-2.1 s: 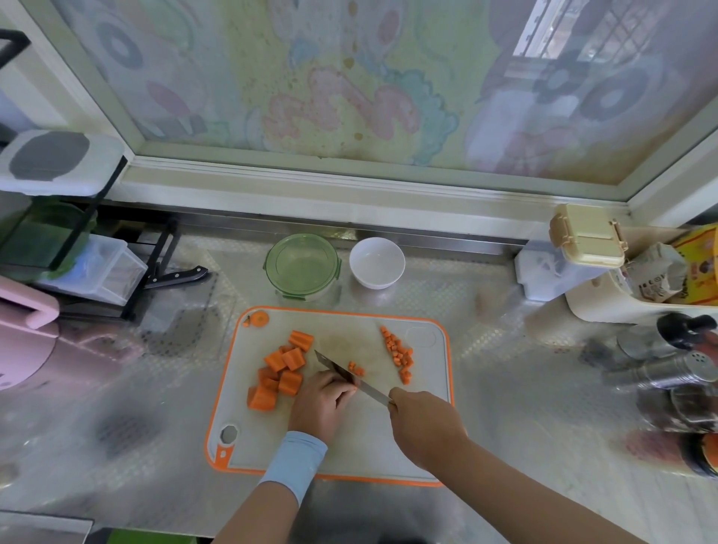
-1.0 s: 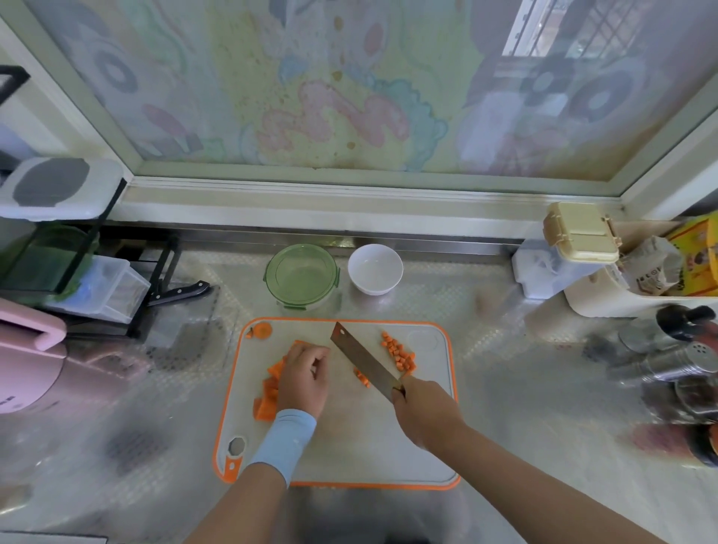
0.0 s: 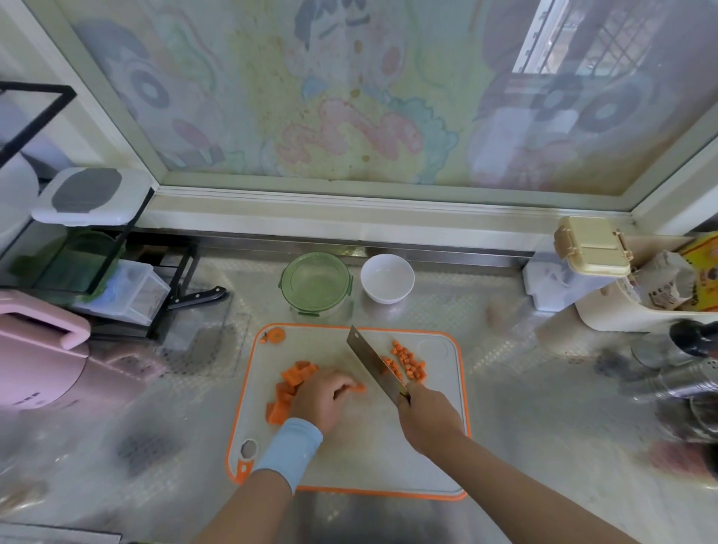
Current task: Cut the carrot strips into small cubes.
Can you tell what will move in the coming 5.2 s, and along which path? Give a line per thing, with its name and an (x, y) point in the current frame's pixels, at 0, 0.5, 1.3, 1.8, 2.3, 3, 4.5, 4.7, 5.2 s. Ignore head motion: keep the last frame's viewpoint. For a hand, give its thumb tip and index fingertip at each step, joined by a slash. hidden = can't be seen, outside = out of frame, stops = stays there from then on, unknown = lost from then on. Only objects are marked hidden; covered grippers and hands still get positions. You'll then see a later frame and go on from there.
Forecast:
kitchen knife with steel blade: (381, 371) (377, 384) (375, 395) (375, 394) (371, 390) (372, 395) stops
left hand: (346, 391)/(354, 389) (351, 405)/(360, 404) (357, 401)/(368, 401) (359, 396)/(364, 399) (360, 395)/(362, 401) (357, 400)/(364, 401) stops
right hand: (403, 392)/(405, 409) (401, 398)/(402, 414) (402, 403)/(394, 400) (406, 408)/(397, 404) (408, 412)/(396, 405) (404, 416)/(402, 422) (394, 405)/(399, 417) (394, 406)/(401, 419) (400, 416)/(400, 423)

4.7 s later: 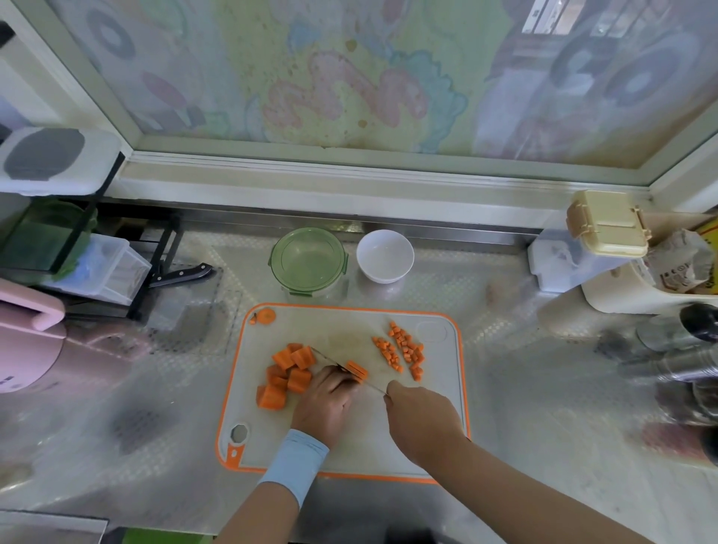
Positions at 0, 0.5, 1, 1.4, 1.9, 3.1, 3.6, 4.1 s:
kitchen knife with steel blade: (363, 381) (365, 382) (361, 381) (365, 372) (376, 354) (368, 374) (367, 381) (367, 381)
right hand: (391, 392)/(398, 405) (397, 402)/(397, 409) (394, 403)/(393, 407) (392, 383)/(399, 398) (405, 372)/(407, 387) (397, 386)/(389, 383) (407, 403)/(391, 394) (406, 405)/(396, 402)

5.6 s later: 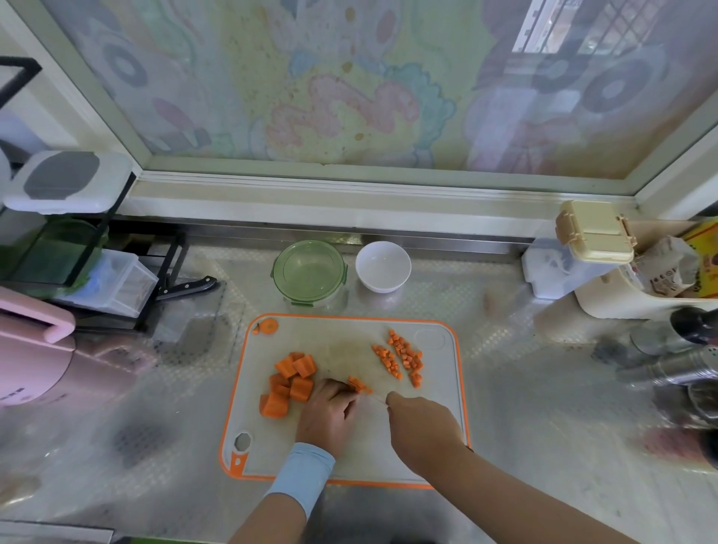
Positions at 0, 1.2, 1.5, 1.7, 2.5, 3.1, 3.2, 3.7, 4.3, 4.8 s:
kitchen knife with steel blade: (367, 395) (364, 391) (367, 397) (365, 396) (363, 395) (364, 395) (362, 396) (363, 399) (379, 376) (365, 382)
flat carrot piece: (358, 386) (357, 385) (358, 387) (357, 386) (357, 385) (358, 386) (357, 386) (357, 386) (366, 374) (374, 364)
left hand: (352, 400)/(354, 400) (353, 397)/(353, 399) (353, 395)/(354, 399) (353, 396)/(354, 399) (351, 397)/(351, 397) (350, 392)/(349, 398) (349, 392)/(349, 398) (349, 395)/(349, 398) (350, 394)/(352, 393) (301, 364)/(309, 351)
right hand: (403, 412)/(399, 416) (398, 408)/(398, 418) (397, 410)/(400, 421) (399, 413)/(399, 421) (399, 419)/(395, 420) (394, 409)/(398, 421) (392, 410)/(395, 422) (397, 424)/(394, 427) (406, 393)/(411, 407) (389, 402)/(394, 417)

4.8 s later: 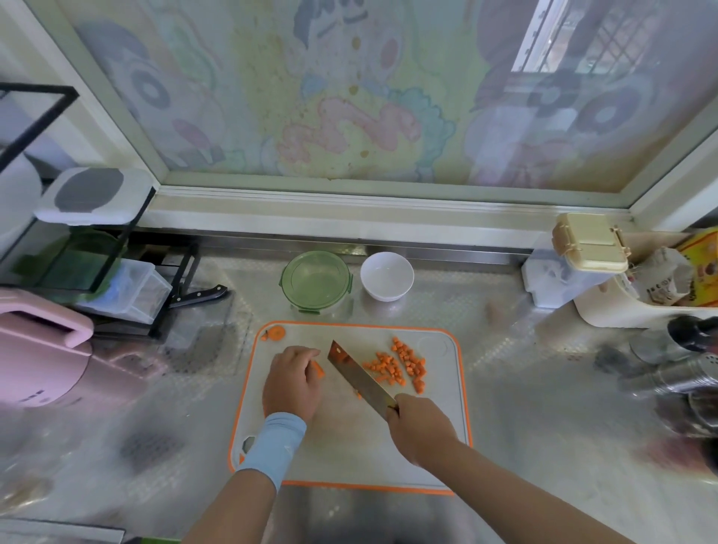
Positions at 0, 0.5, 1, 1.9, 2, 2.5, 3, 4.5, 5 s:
kitchen knife with steel blade: (369, 387) (379, 375) (378, 379) (380, 369) (378, 376) (376, 382) (373, 392) (384, 368) (369, 381)
thick carrot chunk: (314, 368) (316, 369) (361, 409) (361, 409) (362, 411) (365, 393) stops
left hand: (307, 369)/(316, 357) (320, 383)/(316, 373) (342, 388)/(348, 385) (363, 415)/(368, 399) (365, 415)/(369, 400) (365, 416)/(363, 405) (354, 419)/(368, 406) (338, 349)/(351, 344) (357, 411)/(364, 405)
right hand: (392, 406)/(397, 422) (401, 397)/(404, 414) (400, 400)/(402, 414) (401, 392)/(406, 406) (401, 397)/(404, 411) (399, 394)/(397, 407) (403, 400)/(395, 397) (431, 390)/(415, 382) (396, 392)/(391, 403)

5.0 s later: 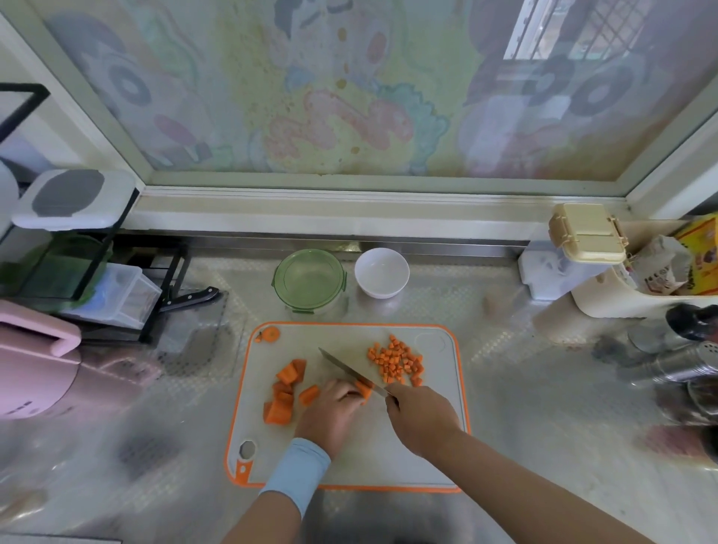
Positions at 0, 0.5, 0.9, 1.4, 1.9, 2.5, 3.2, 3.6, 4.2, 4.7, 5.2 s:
kitchen knife with steel blade: (366, 381) (364, 392) (368, 393) (369, 391) (369, 389) (375, 398) (368, 395) (368, 395) (368, 399) (365, 396) (368, 387)
right hand: (394, 391)/(389, 402) (396, 399)/(387, 394) (402, 403)/(396, 403) (405, 407)/(397, 405) (399, 401)/(402, 409) (406, 407)/(409, 416) (402, 411)/(403, 416) (394, 401)/(404, 414) (394, 405)/(402, 416) (395, 410)/(397, 416) (396, 395)/(403, 410)

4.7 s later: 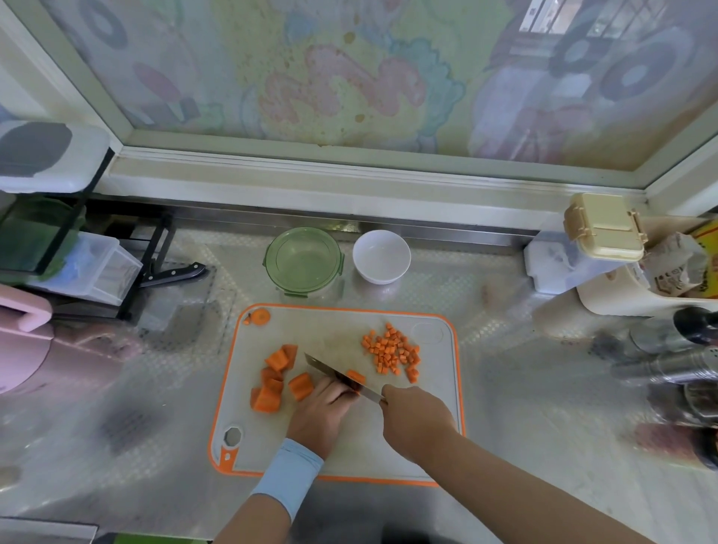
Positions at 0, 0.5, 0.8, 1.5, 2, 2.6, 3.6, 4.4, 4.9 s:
kitchen knife with steel blade: (358, 387) (362, 378) (373, 355) (365, 371) (364, 378) (366, 381) (368, 389) (360, 382) (363, 390)
left hand: (346, 399)/(355, 396) (348, 391)/(350, 395) (350, 392)/(356, 372) (339, 394)/(352, 391) (344, 393)/(354, 398) (341, 406)/(354, 399) (346, 397)/(356, 394) stops
right hand: (389, 402)/(391, 409) (391, 388)/(398, 403) (398, 375)/(404, 394) (390, 383)/(395, 396) (390, 385)/(395, 397) (400, 405)/(395, 409) (402, 408)/(400, 413) (393, 401)/(391, 406) (395, 402)/(398, 412)

